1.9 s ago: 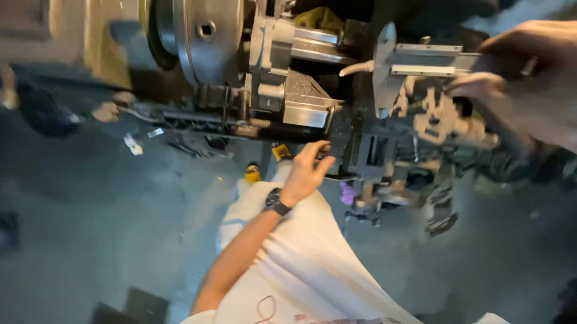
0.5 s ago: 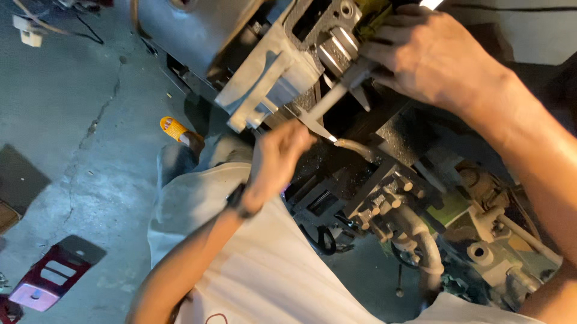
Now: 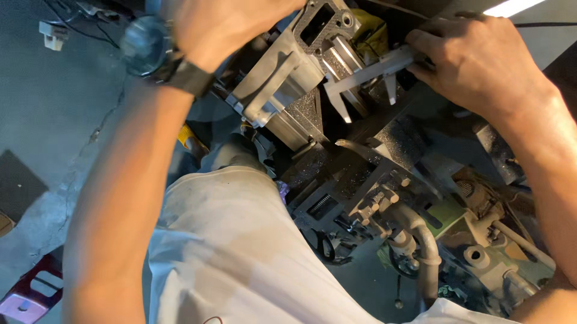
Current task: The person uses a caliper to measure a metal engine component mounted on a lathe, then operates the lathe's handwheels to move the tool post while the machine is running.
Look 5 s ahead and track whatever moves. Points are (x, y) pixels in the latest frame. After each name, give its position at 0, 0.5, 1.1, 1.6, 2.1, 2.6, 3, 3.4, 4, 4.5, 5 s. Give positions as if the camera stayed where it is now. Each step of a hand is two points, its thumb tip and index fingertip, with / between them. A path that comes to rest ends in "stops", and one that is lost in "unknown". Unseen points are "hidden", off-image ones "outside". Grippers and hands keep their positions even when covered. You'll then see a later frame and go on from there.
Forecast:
steel vernier caliper: (406, 59) (391, 65) (380, 62) (371, 49) (367, 32) (372, 28) (373, 26) (372, 27) (372, 27) (386, 66) (303, 280)
round metal lathe chuck: (218, 26) (229, 27) (187, 14) stops
right hand: (414, 61)/(416, 41) (400, 63)/(407, 51) (374, 66)/(373, 48) (376, 50)/(370, 23) (366, 25)/(365, 3) (366, 32)/(366, 8) (367, 31)/(369, 5) (371, 34)/(369, 9) (366, 35)/(368, 8) (395, 63)/(401, 43) outside/(246, 297)

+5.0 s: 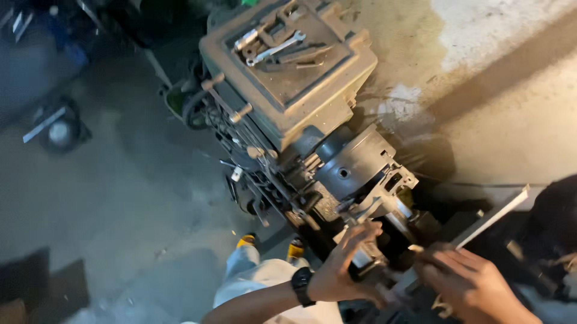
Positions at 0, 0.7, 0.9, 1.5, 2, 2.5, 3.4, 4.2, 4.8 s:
steel vernier caliper: (446, 249) (270, 112) (267, 34) (238, 71) (238, 71) hidden hidden hidden hidden
round metal lathe chuck: (356, 164) (356, 164) (356, 164) (348, 167) (289, 169) (285, 138) stops
left hand: (380, 296)/(374, 229) (228, 147)/(229, 146) (239, 62)/(237, 51) (198, 152)/(192, 152) (172, 240)/(177, 234) (182, 287)/(154, 268) outside outside outside
right hand: (433, 283)/(418, 266) (285, 242)/(304, 229) (303, 233)/(309, 226) (338, 132)/(347, 125) (275, 193)/(280, 179) outside outside outside outside

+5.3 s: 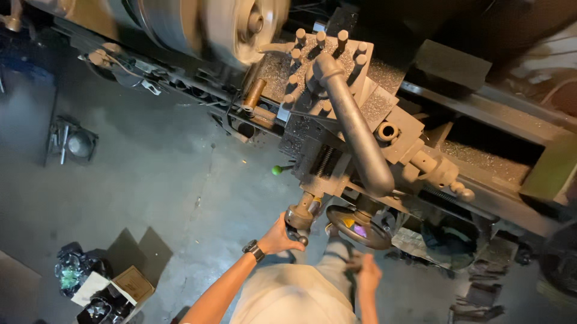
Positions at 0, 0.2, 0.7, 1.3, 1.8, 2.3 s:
large carriage handwheel: (359, 228) (356, 226) (355, 230) (352, 245) (351, 253) (355, 255)
left hand: (303, 248)/(294, 211) (302, 245)/(292, 208) (304, 253)/(290, 215) (359, 257)/(348, 259) (355, 237)/(349, 238) (346, 226)/(338, 222)
right hand: (369, 255)/(355, 257) (329, 230)/(321, 235) (355, 232)/(352, 229) (365, 245)/(370, 239) (353, 250)/(364, 253) (368, 260)/(373, 245)

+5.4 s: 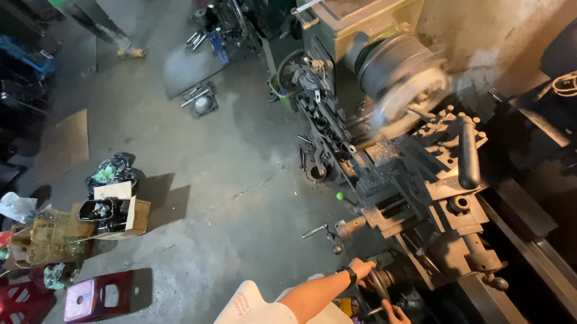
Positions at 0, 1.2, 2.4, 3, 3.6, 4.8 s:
left hand: (376, 264)/(368, 272) (378, 276)/(369, 275) (381, 275)/(370, 276) (379, 266)/(367, 263) (385, 277)/(362, 269) (372, 256)/(360, 257)
right hand: (383, 298)/(383, 309) (388, 301)/(392, 299) (378, 280)/(385, 294) (385, 295)/(387, 301) (380, 285)/(384, 299) (385, 298)/(390, 297)

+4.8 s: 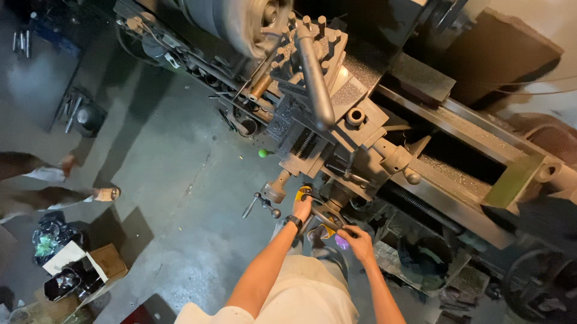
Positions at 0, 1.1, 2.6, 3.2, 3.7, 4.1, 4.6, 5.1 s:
left hand: (312, 199)/(305, 202) (320, 206)/(302, 197) (321, 205)/(308, 195) (326, 202)/(307, 194) (323, 203)/(312, 198) (321, 203)/(311, 198) stops
right hand: (336, 232)/(341, 227) (339, 232)/(345, 223) (332, 224)/(342, 229) (330, 221)/(341, 227) (328, 219)/(340, 226) stops

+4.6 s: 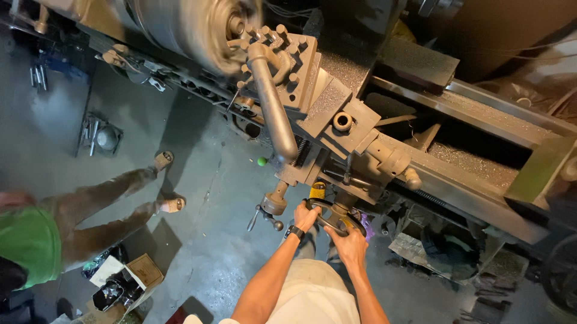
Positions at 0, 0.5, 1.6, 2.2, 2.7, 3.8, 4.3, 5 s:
large carriage handwheel: (332, 216) (332, 217) (332, 217) (333, 217) (330, 219) (330, 219) (332, 227) (339, 228)
left hand: (319, 211)/(312, 211) (317, 209)/(312, 210) (317, 209)/(306, 208) (317, 209)/(309, 210) (281, 229)/(261, 198) (278, 237)/(260, 202) (324, 238)/(321, 219) (336, 245)/(323, 223)
right hand: (327, 228)/(339, 233) (325, 227)/(342, 228) (323, 226)/(342, 234) (322, 226)/(342, 233) (343, 226)/(346, 230) (352, 225)/(356, 221) (353, 225)/(356, 221) (358, 221)/(362, 225)

